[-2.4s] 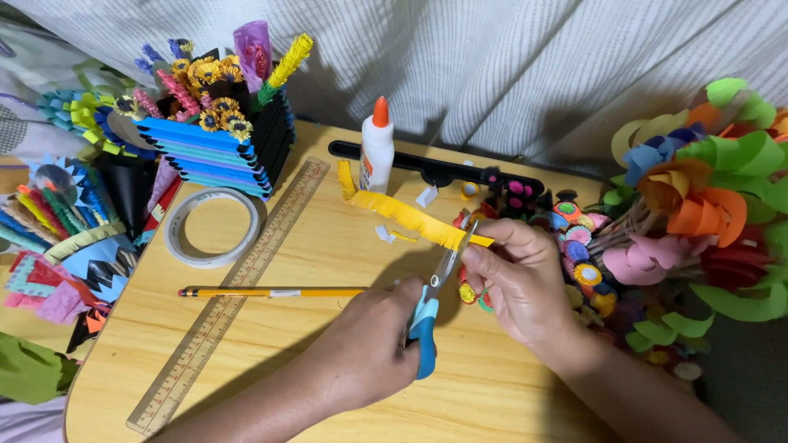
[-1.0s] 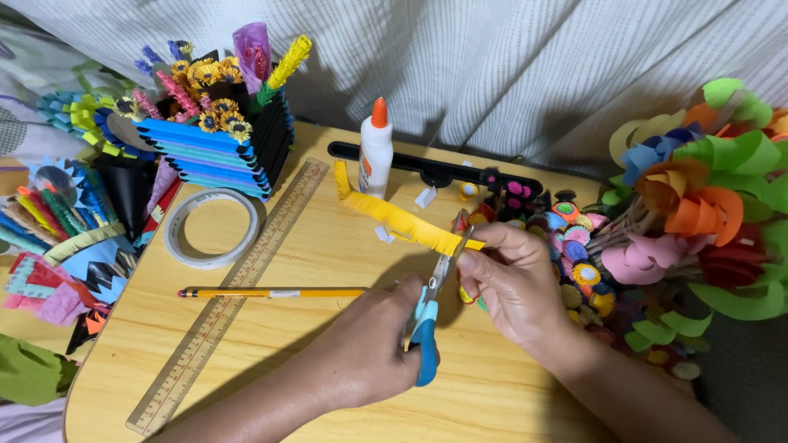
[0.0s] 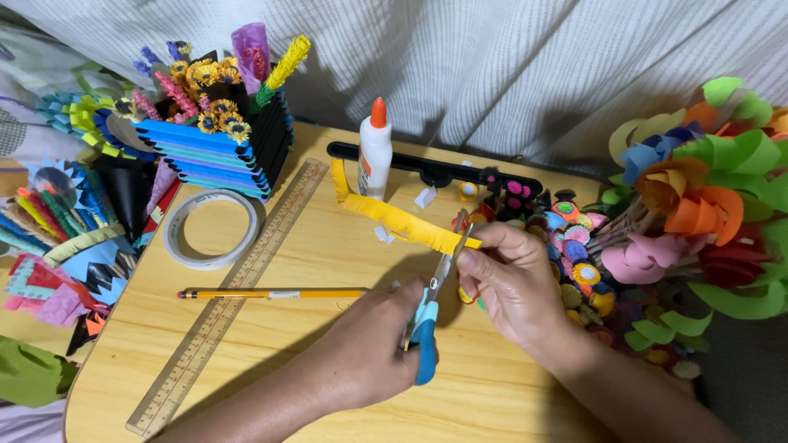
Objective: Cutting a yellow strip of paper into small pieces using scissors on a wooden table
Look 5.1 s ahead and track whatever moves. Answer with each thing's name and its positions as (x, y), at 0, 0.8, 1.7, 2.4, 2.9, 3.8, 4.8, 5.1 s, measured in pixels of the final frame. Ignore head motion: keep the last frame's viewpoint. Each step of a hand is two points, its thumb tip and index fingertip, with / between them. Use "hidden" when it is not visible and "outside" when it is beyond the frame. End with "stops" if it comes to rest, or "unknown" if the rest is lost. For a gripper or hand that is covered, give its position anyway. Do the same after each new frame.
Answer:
blue-handled scissors: (431, 298) (431, 299) (412, 301) stops
yellow fringed paper strip: (401, 223) (400, 223) (406, 213) (407, 199) stops
left hand: (412, 347)/(417, 327) (417, 353)/(416, 331) (376, 338)/(395, 322) (375, 346)/(388, 324) (376, 346)/(402, 317) (375, 347)/(397, 318) (377, 340)/(397, 319) (378, 347)/(400, 317)

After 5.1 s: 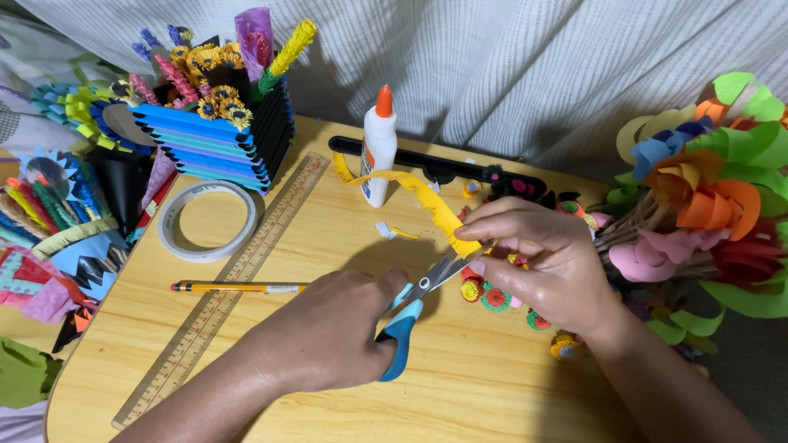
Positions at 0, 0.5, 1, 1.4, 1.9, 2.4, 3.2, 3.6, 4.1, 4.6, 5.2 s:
left hand: (381, 343)/(403, 312) (378, 336)/(410, 311) (379, 337)/(399, 318) (376, 343)/(394, 320) (375, 344)/(398, 321) (377, 337)/(400, 323) (377, 343)/(399, 322) (376, 344)/(397, 324) (374, 338)/(391, 325) (379, 337)/(392, 320) (380, 344)/(401, 320)

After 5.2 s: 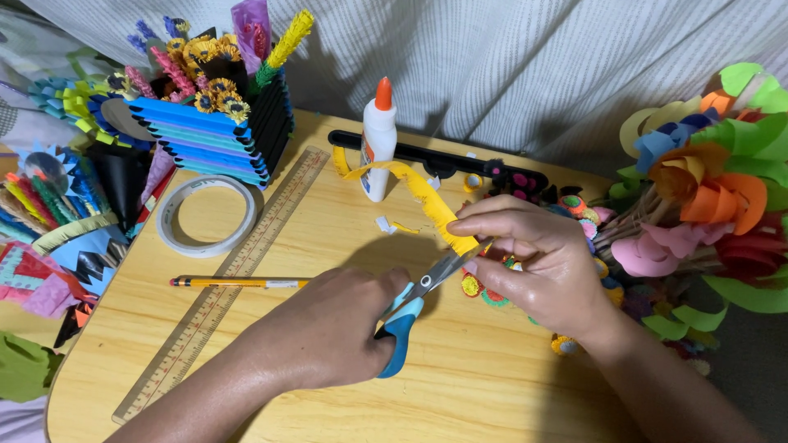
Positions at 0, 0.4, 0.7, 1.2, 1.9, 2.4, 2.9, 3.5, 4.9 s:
blue-handled scissors: (414, 294) (413, 294) (411, 296) (412, 294) (410, 295) (411, 293) (410, 293) (410, 293) (428, 368)
yellow fringed paper strip: (414, 178) (413, 177) (415, 174) (413, 178) (417, 172) (415, 174) (414, 174) (413, 176) (369, 233)
left hand: (379, 339)/(400, 315) (376, 334)/(393, 318) (378, 341)/(392, 314) (376, 335)/(391, 314) (380, 341)/(395, 306) (375, 335)/(387, 310) (373, 333)/(388, 313) (371, 333)/(390, 315) (388, 366)/(406, 351)
right hand: (469, 263)/(456, 230) (468, 263)/(456, 229) (482, 261)/(460, 226) (470, 263)/(455, 230) (481, 261)/(461, 223) (470, 265)/(455, 227) (466, 266)/(454, 225) (462, 266)/(452, 226) (461, 238)/(468, 212)

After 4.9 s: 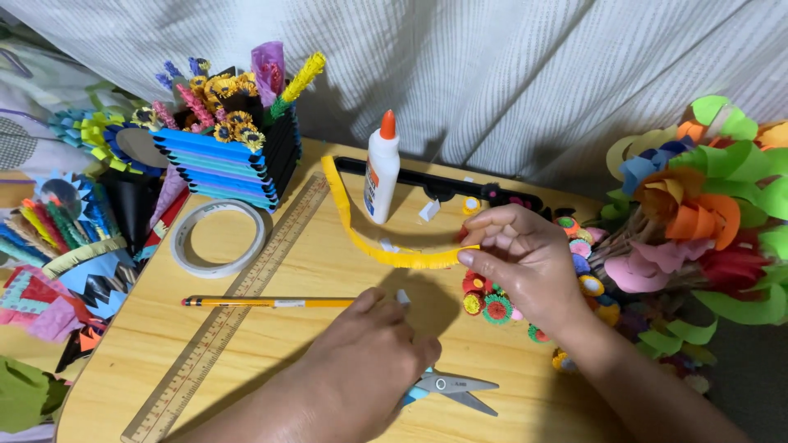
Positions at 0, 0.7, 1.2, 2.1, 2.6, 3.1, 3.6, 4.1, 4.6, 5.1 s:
yellow fringed paper strip: (374, 251) (342, 234) (335, 234) (335, 239) (336, 234) (344, 234) (431, 284) (428, 273) stops
left hand: (392, 381)/(410, 367) (418, 275)/(411, 290) (414, 264)/(407, 283) (421, 279)/(414, 291) (418, 264)/(412, 283) (428, 279)/(414, 286) (421, 274)/(411, 288) stops
right hand: (461, 255)/(467, 231) (432, 282)/(430, 258) (433, 290)/(424, 274) (424, 298)/(424, 297) (430, 289)/(432, 301) (427, 291)/(427, 289) (424, 301)/(423, 288) (439, 278)/(427, 273) (432, 286)/(422, 283) (435, 286)/(431, 283)

